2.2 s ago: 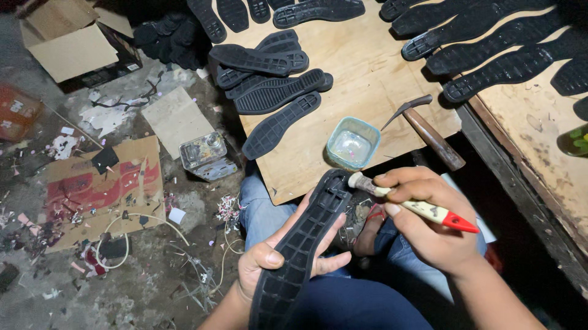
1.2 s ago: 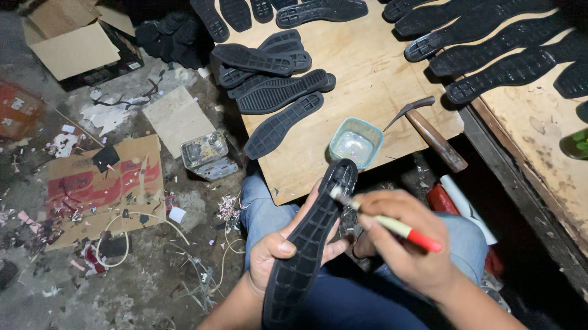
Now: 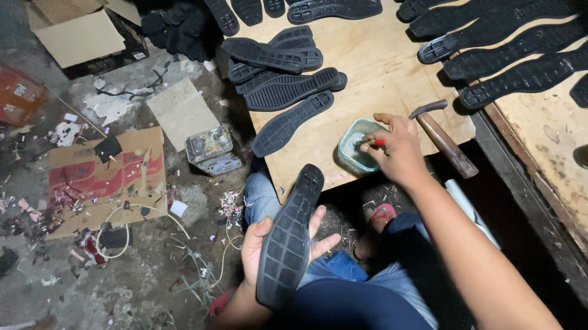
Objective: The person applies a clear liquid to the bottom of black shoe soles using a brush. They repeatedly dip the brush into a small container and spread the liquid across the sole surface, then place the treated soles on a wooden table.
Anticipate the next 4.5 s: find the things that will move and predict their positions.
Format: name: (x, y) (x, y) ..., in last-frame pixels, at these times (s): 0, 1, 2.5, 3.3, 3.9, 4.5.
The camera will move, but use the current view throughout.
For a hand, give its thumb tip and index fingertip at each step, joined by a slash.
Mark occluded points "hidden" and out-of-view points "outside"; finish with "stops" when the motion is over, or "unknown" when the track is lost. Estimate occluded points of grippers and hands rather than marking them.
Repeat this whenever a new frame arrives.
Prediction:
cream brush with red tip: (371, 144) (395, 224) (386, 273) (371, 257) (384, 268) (380, 263)
black shoe sole: (290, 236) (312, 215) (326, 163) (350, 176) (338, 162) (345, 176)
left hand: (267, 221)/(304, 198) (278, 229)/(330, 184) (291, 178)/(330, 133) (317, 168)/(363, 152) (301, 158)/(351, 128) (306, 163)/(349, 133)
right hand: (364, 149)/(369, 139) (385, 234)/(380, 221) (365, 273)/(368, 259) (364, 267)/(357, 248) (374, 277)/(367, 262) (373, 272)/(368, 255)

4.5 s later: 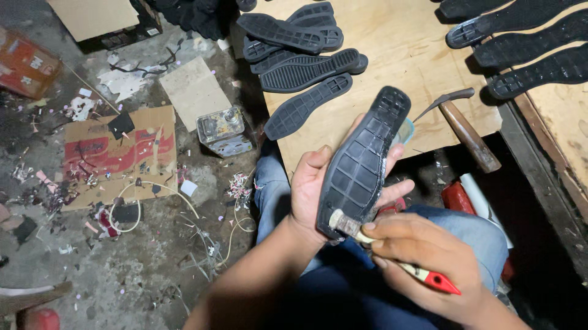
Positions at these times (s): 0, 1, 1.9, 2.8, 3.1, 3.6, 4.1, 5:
cream brush with red tip: (395, 255) (403, 136) (435, 155) (387, 225) (437, 189) (384, 231) (377, 261) (378, 281)
black shoe sole: (363, 163) (307, 166) (310, 186) (343, 187) (346, 197) (346, 190) (343, 179) (338, 156)
left hand: (323, 147)/(370, 117) (257, 149)/(316, 130) (283, 169)/(310, 139) (320, 175)/(337, 142) (324, 178)/(351, 151) (320, 165)/(346, 138) (318, 160)/(339, 131) (293, 132)/(335, 105)
right hand: (387, 263)/(383, 245) (395, 142)/(395, 130) (434, 144)/(422, 154) (371, 229)/(374, 216) (421, 192)/(423, 175) (370, 238)/(373, 220) (354, 259)/(358, 248) (364, 285)/(357, 272)

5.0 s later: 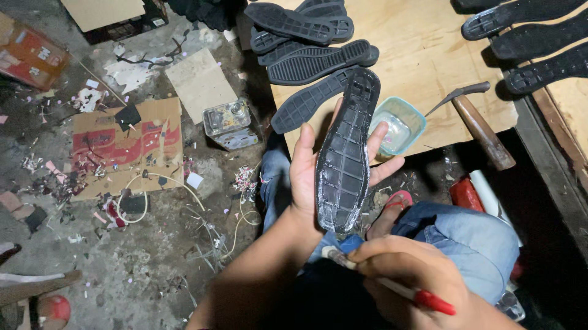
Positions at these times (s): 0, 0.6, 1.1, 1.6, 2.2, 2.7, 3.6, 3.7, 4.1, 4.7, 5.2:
cream brush with red tip: (388, 280) (434, 172) (419, 209) (468, 157) (463, 180) (444, 198) (396, 242) (381, 252) (368, 283) (355, 285) (507, 175)
black shoe sole: (347, 151) (358, 186) (339, 205) (332, 219) (323, 218) (324, 212) (346, 152) (348, 149) (355, 146) (358, 161) (339, 205)
left hand: (301, 126)/(345, 99) (326, 159)/(368, 133) (308, 179)/(359, 159) (302, 191)/(354, 178) (290, 190)/(339, 174) (288, 185)/(343, 169) (296, 123)/(355, 104) (298, 119)/(357, 98) (306, 118)/(364, 96) (317, 132)/(370, 113) (300, 176)/(358, 162)
right hand: (373, 284)/(367, 271) (415, 172)/(421, 156) (406, 211)/(407, 194) (444, 158)/(448, 150) (448, 179)/(450, 171) (427, 203)/(432, 186) (385, 244)/(387, 224) (367, 258)/(368, 241) (359, 286)/(354, 260) (340, 287)/(342, 277) (488, 176)/(494, 159)

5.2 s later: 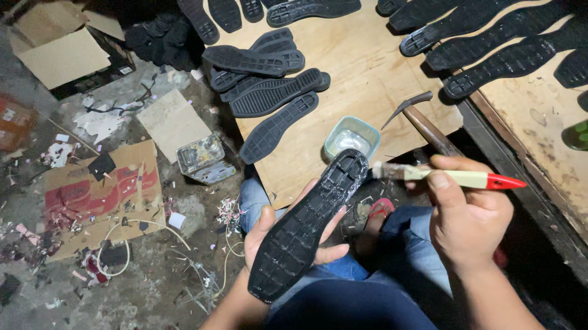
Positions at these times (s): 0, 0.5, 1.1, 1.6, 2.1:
cream brush with red tip: (448, 177) (451, 165) (404, 221) (430, 231) (428, 259)
black shoe sole: (307, 226) (307, 243) (306, 225) (311, 258) (334, 290)
left hand: (264, 205)/(320, 182) (266, 221)/(324, 209) (263, 220)/(313, 201) (260, 246)/(319, 223) (268, 266)/(356, 281)
right hand: (433, 180)/(436, 164) (447, 165)/(444, 153) (424, 207)/(410, 205) (464, 211)/(444, 203) (412, 276)/(409, 198)

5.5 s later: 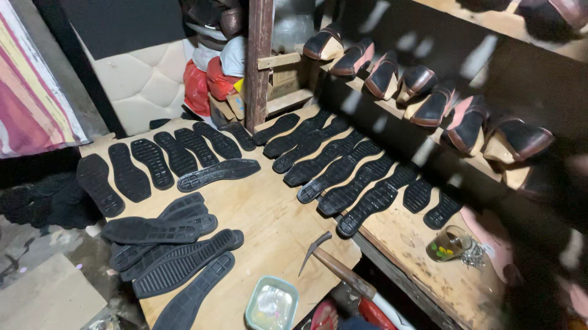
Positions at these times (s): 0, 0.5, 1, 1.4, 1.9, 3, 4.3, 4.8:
cream brush with red tip: hidden hidden hidden (319, 288) (282, 299) (318, 298) outside outside
black shoe sole: (194, 295) (194, 295) (194, 295) (194, 295) (194, 295) outside outside outside
right hand: (423, 56)/(428, 35) (400, 61)/(403, 48) (399, 105)/(396, 82) (322, 290)/(317, 280) (281, 301)/(284, 289) (318, 297)/(310, 294) outside outside

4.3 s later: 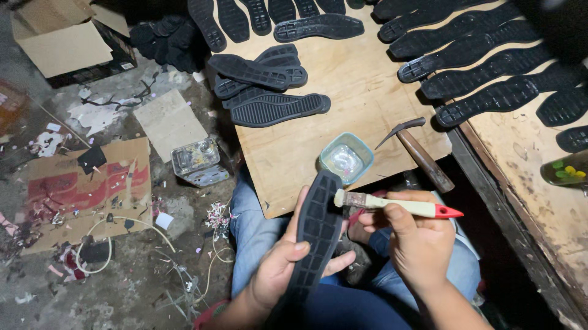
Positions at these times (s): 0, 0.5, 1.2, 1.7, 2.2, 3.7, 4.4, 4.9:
cream brush with red tip: (398, 205) (380, 224) (392, 204) (410, 200) (400, 226) (377, 159) (412, 209) (403, 203)
black shoe sole: (311, 246) (319, 248) (309, 257) (301, 254) (294, 251) (276, 219) (296, 239) (302, 244)
left hand: (305, 248)/(309, 192) (311, 255)/(322, 196) (295, 256)/(319, 200) (288, 247)/(314, 197) (279, 244)/(307, 192) (258, 225)/(274, 189) (277, 268)/(311, 204) (278, 272)/(314, 205)
right hand: (394, 206)/(392, 196) (365, 224)/(373, 212) (382, 204)/(387, 197) (394, 199)/(396, 193) (384, 230)/(384, 220) (372, 168)/(372, 157) (393, 216)/(401, 202) (387, 208)/(393, 198)

